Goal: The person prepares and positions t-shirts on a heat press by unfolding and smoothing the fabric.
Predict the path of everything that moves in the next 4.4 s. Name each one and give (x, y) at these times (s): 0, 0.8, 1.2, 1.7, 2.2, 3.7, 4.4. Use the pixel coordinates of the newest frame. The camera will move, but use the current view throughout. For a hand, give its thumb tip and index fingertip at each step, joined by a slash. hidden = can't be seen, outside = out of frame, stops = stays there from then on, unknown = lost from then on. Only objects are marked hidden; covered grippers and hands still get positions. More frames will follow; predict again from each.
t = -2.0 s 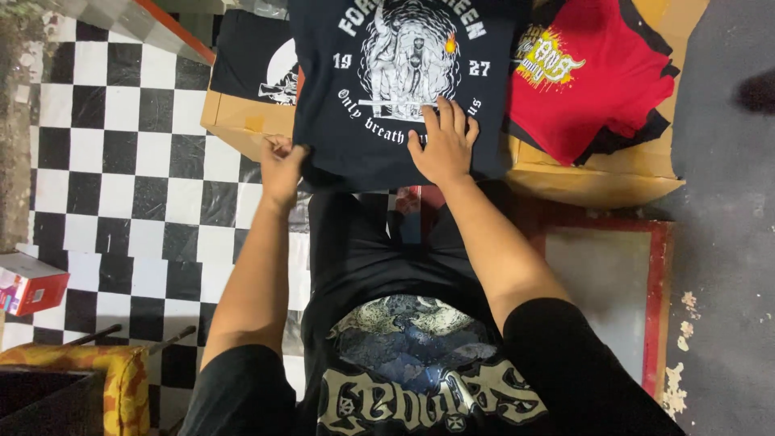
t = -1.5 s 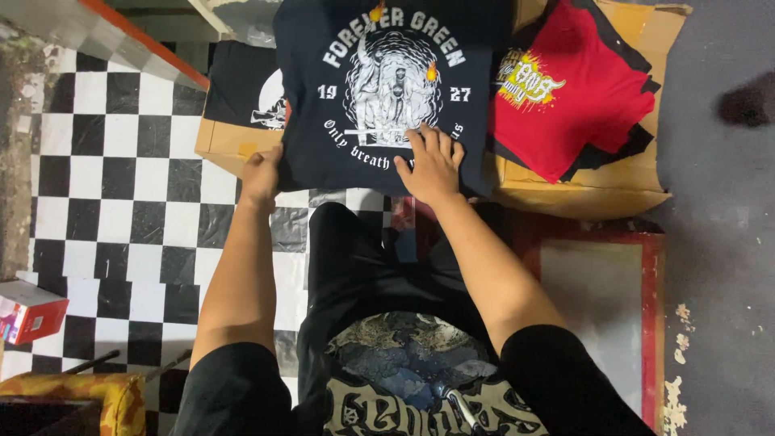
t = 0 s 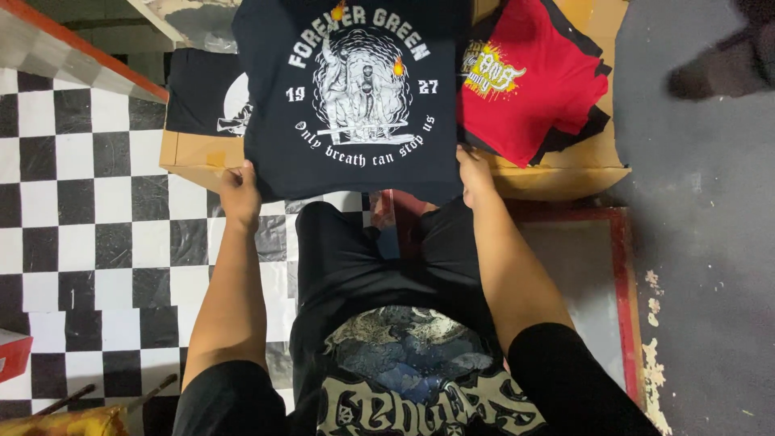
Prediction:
black "Forever Green" t-shirt: (357, 87) (360, 95) (366, 95) (365, 96) (359, 106) (357, 132) (372, 147)
left hand: (246, 160)/(249, 173) (248, 159)/(249, 173) (265, 155)/(258, 166) (275, 160)/(258, 165) (271, 170)/(250, 172) (273, 154)/(254, 162) (272, 90)/(247, 74)
right hand: (454, 139)/(456, 143) (467, 147)/(471, 159) (461, 147)/(472, 153) (450, 146)/(470, 148) (433, 159)/(456, 155) (436, 134)/(457, 131) (398, 124)/(399, 110)

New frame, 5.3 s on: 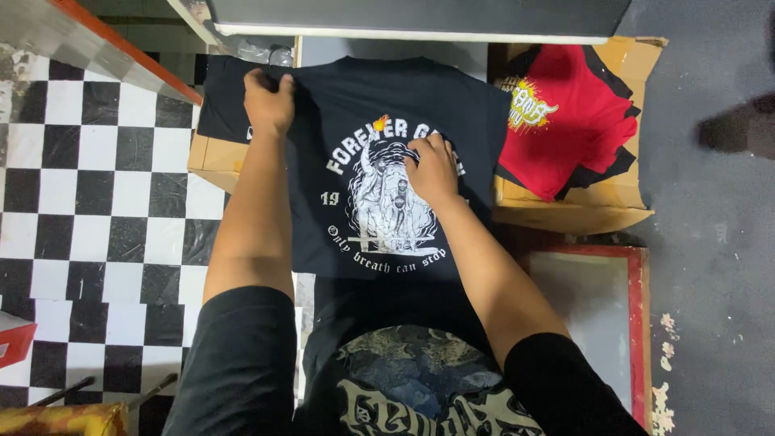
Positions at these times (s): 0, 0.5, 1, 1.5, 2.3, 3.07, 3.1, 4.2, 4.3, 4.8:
black "Forever Green" t-shirt: (390, 182) (382, 181) (380, 168) (383, 135) (384, 120) stops
left hand: (287, 78)/(264, 74) (296, 169)/(276, 161) (292, 201)/(281, 204) (295, 173)/(274, 172) (287, 174)/(275, 178) (262, 187)/(267, 197) (261, 187)/(267, 197) (383, 219)/(375, 207) (384, 216)/(375, 206) (380, 208)/(372, 205)
right hand: (410, 160)/(410, 150) (431, 164)/(431, 150) (446, 176)/(468, 153) (458, 156)/(482, 139) (468, 149)/(481, 146) (469, 172)/(480, 180) (471, 172)/(481, 181) (386, 213)/(393, 196) (390, 212)/(396, 201) (390, 208)/(398, 203)

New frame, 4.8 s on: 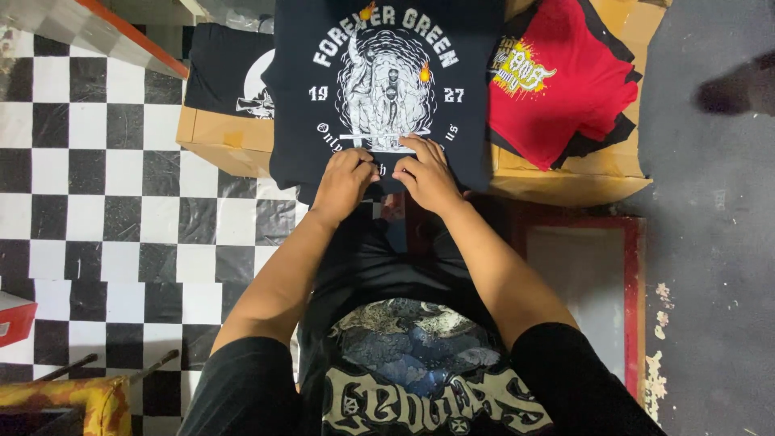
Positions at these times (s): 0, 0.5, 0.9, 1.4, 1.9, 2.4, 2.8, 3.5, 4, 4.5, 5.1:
left hand: (380, 175)/(372, 172) (321, 155)/(301, 128) (320, 167)/(288, 147) (304, 185)/(282, 175) (307, 136)/(290, 112) (373, 133)/(361, 101) (375, 138)/(344, 105) (369, 127)/(351, 96) (378, 137)/(361, 106) (344, 138)/(325, 109) (375, 143)/(359, 108)
right hand: (391, 175)/(398, 169) (417, 150)/(432, 121) (417, 151)/(433, 120) (415, 148)/(432, 119) (415, 149)/(431, 119) (401, 137)/(422, 107) (400, 141)/(425, 104) (401, 141)/(427, 106) (386, 147)/(402, 110) (398, 145)/(421, 110) (389, 140)/(406, 102)

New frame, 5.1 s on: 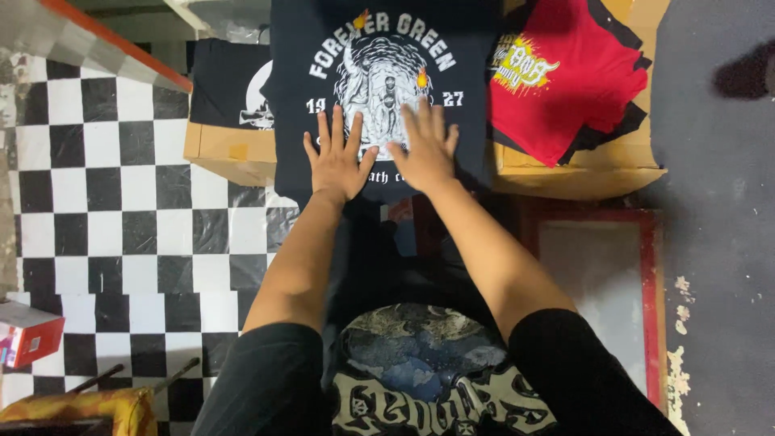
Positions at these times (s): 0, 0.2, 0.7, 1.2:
left hand: (376, 149)/(358, 115) (372, 150)/(354, 115) (367, 157)/(348, 121) (364, 159)/(345, 124)
right hand: (389, 146)/(405, 106) (385, 146)/(400, 111) (418, 150)/(438, 118) (402, 155)/(428, 117)

